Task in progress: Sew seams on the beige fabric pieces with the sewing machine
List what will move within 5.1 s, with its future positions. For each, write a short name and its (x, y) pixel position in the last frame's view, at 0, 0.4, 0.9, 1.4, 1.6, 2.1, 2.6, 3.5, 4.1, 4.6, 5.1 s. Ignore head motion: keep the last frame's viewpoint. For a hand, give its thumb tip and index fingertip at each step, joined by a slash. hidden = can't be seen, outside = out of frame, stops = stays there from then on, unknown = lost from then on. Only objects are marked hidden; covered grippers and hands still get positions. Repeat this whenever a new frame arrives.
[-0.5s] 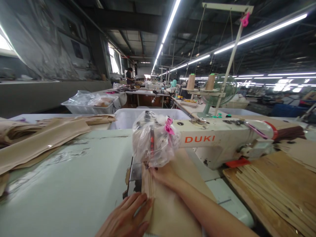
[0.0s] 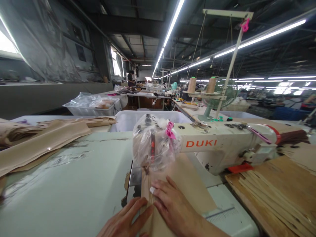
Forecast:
beige fabric panel with zipper: (174, 196) (170, 186) (168, 179) (168, 173) (168, 174) (168, 173) (165, 188) (179, 195) (182, 188) stops
right hand: (154, 203)/(148, 193) (155, 190)/(147, 183) (153, 185)/(144, 180) (154, 182)/(145, 170) (156, 180)/(147, 171) (159, 181)/(149, 174) (154, 162)/(151, 160) (149, 192)/(149, 178) (150, 191)/(149, 177) (148, 188)/(147, 173) (150, 187)/(147, 172)

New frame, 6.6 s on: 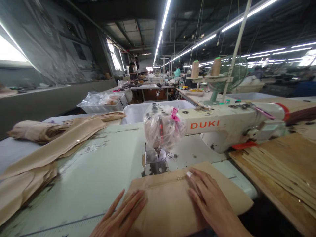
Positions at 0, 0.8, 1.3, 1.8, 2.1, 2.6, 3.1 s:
beige fabric panel with zipper: (180, 199) (183, 203) (185, 203) (184, 202) (186, 200) (183, 206) (184, 206)
purple thread snips: (264, 113) (264, 113) (259, 110) (252, 135) (171, 207) (174, 193) (160, 196)
left hand: (139, 235)/(148, 203) (143, 186)/(145, 186) (146, 195)/(152, 192) (145, 191)/(149, 190) (146, 192)/(149, 193) stops
right hand: (192, 188)/(187, 175) (204, 172)/(199, 164) (258, 109)/(273, 106) (257, 139)/(246, 141) (180, 197)/(179, 207) (186, 200)/(179, 193) (162, 200)/(165, 200)

